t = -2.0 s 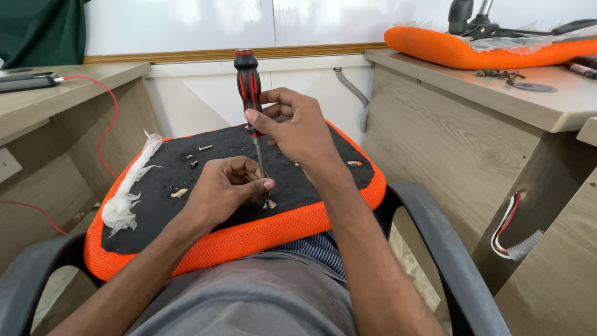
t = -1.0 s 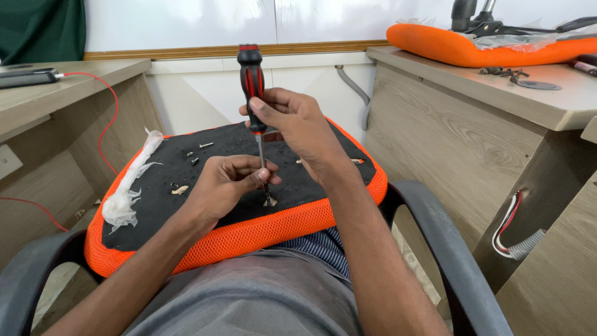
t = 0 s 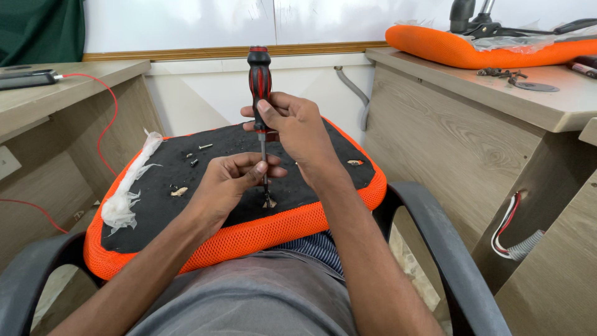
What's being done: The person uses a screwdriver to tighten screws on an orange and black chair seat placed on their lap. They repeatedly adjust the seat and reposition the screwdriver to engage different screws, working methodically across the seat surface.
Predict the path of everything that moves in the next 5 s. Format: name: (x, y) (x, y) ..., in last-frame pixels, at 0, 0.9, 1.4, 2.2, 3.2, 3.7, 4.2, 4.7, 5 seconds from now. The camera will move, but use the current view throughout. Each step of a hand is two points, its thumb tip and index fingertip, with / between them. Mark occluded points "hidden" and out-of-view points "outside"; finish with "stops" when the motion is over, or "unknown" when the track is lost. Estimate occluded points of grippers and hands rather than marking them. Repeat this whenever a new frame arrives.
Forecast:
red and black screwdriver: (262, 115) (264, 114) (262, 113) (247, 115) (245, 115) (243, 115) (247, 115) stops
right hand: (258, 99)/(249, 101) (256, 99)/(247, 101) (240, 115)/(255, 121) (247, 105)/(239, 105) (250, 111)/(240, 106) (239, 116)/(231, 118) (236, 121)/(244, 118) (248, 114)/(243, 120) (247, 113)/(243, 122)

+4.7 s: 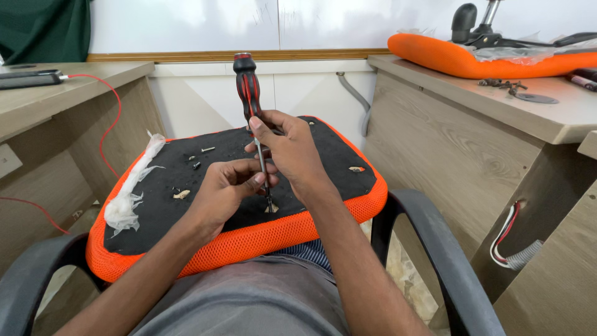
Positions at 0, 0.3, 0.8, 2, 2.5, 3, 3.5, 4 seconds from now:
red and black screwdriver: (255, 120) (253, 120) (259, 122) (253, 123) (249, 115) (248, 111) (257, 107) (270, 106)
long black bolt: (270, 200) (270, 198) (271, 201) (268, 201) (267, 191) (269, 188) stops
left hand: (263, 177)/(275, 171) (264, 176)/(274, 171) (265, 177)/(275, 181) (263, 175)/(272, 189) (260, 168)/(274, 181) (266, 172)/(275, 181) (272, 194)/(276, 187) (270, 196)/(270, 192)
right hand: (251, 117)/(246, 123) (250, 117)/(246, 125) (262, 117)/(249, 129) (253, 119)/(241, 131) (239, 119)/(241, 117) (240, 116)/(242, 114) (247, 108)/(246, 109) (261, 107)/(256, 101)

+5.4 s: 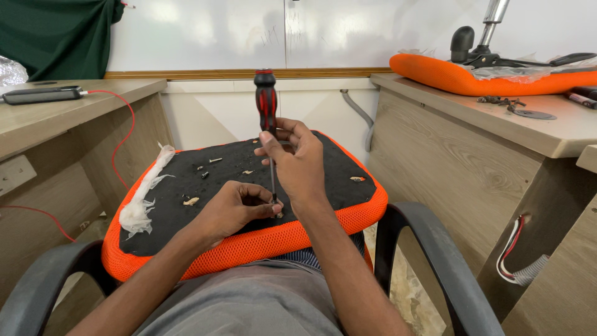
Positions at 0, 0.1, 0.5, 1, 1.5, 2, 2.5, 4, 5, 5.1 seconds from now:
red and black screwdriver: (270, 130) (274, 128) (272, 129) (273, 130) (270, 130) (261, 129) (251, 135) (278, 129) stops
left hand: (278, 210)/(279, 211) (279, 210)/(278, 212) (278, 211)/(279, 211) (278, 211)/(278, 213) (278, 210)/(278, 213) (278, 208)/(276, 213) (280, 208)/(275, 215) (280, 210)/(279, 211) (265, 189)/(274, 192) (255, 180)/(268, 184)
right hand: (264, 133)/(269, 125) (272, 130)/(269, 122) (269, 130)/(269, 120) (273, 130)/(269, 121) (272, 131)/(265, 124) (255, 136)/(253, 131) (249, 141)/(244, 137) (271, 133)/(267, 126) (275, 128)/(264, 124) (276, 127)/(264, 124)

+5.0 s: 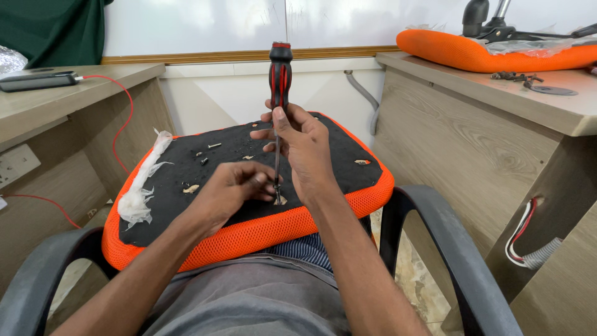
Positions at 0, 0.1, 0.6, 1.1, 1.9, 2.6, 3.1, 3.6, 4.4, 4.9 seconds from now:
red and black screwdriver: (279, 109) (279, 109) (279, 109) (276, 111) (267, 111) (269, 112) (266, 112) (271, 111) (280, 111) (268, 109)
left hand: (268, 175)/(278, 178) (257, 165)/(271, 170) (236, 142)/(244, 185) (273, 157)/(283, 153) (269, 158)/(274, 156) (269, 165)/(274, 159) (271, 168)/(277, 164) (273, 166)/(276, 154) (289, 160)/(280, 158) (284, 158)/(272, 159)
right hand: (277, 109)/(266, 105) (278, 108)/(265, 106) (269, 113)/(266, 109) (285, 111)/(267, 108) (233, 215)/(261, 200) (251, 196)/(275, 201) (259, 194)/(287, 188) (255, 208)/(284, 202) (292, 127)/(308, 150) (266, 114)/(266, 113)

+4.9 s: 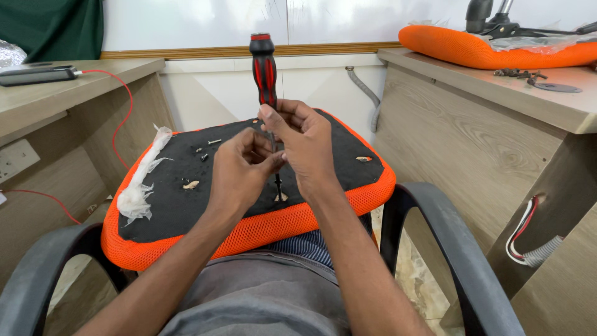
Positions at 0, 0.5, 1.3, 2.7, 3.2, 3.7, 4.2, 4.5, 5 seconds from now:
red and black screwdriver: (269, 105) (282, 105) (264, 106) (278, 106) (296, 100) (322, 106) (300, 122) (299, 121) (247, 170)
long black bolt: (279, 188) (279, 188) (280, 189) (276, 187) (272, 183) (221, 177) hidden hidden hidden
left hand: (284, 155)/(272, 156) (280, 166)/(291, 166) (282, 173)/(285, 172) (286, 186)/(288, 169) (278, 179)/(277, 154) (239, 184)/(233, 173) (214, 180)/(206, 182) (212, 171)/(202, 174) (196, 142)/(211, 151)
right hand: (267, 110)/(267, 109) (279, 109)/(271, 105) (264, 108)/(261, 111) (280, 102)/(265, 105) (296, 92)/(286, 85) (310, 104)/(316, 98) (282, 125)/(291, 117) (281, 116)/(288, 115) (213, 190)/(218, 161)

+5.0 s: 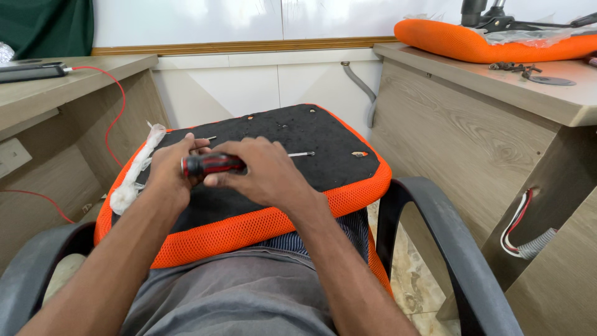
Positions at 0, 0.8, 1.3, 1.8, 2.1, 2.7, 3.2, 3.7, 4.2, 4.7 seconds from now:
red and black screwdriver: (240, 163) (230, 167) (262, 152) (381, 156) (381, 159) (351, 164) (353, 172) (352, 148) (360, 152) (334, 169)
orange and black chair seat: (244, 175) (244, 175) (244, 175) (246, 174) (247, 174) (233, 155) (233, 151) (234, 151) (248, 159) (267, 163)
left hand: (189, 136)/(204, 145) (162, 139)/(171, 153) (213, 148)/(215, 154) (261, 240)/(267, 176) (259, 237)/(272, 178) (217, 215)/(246, 174) (187, 205)/(211, 172) (200, 179)/(186, 170) (193, 176)/(190, 157) (203, 164)/(146, 166)
right hand: (204, 184)/(210, 155) (188, 196)/(192, 171) (217, 158)/(228, 144) (341, 144)/(359, 150) (342, 149)/(359, 154) (329, 162)/(340, 158) (320, 160)/(336, 171) (330, 142)/(348, 147) (332, 152)/(351, 168) (301, 168)/(322, 171)

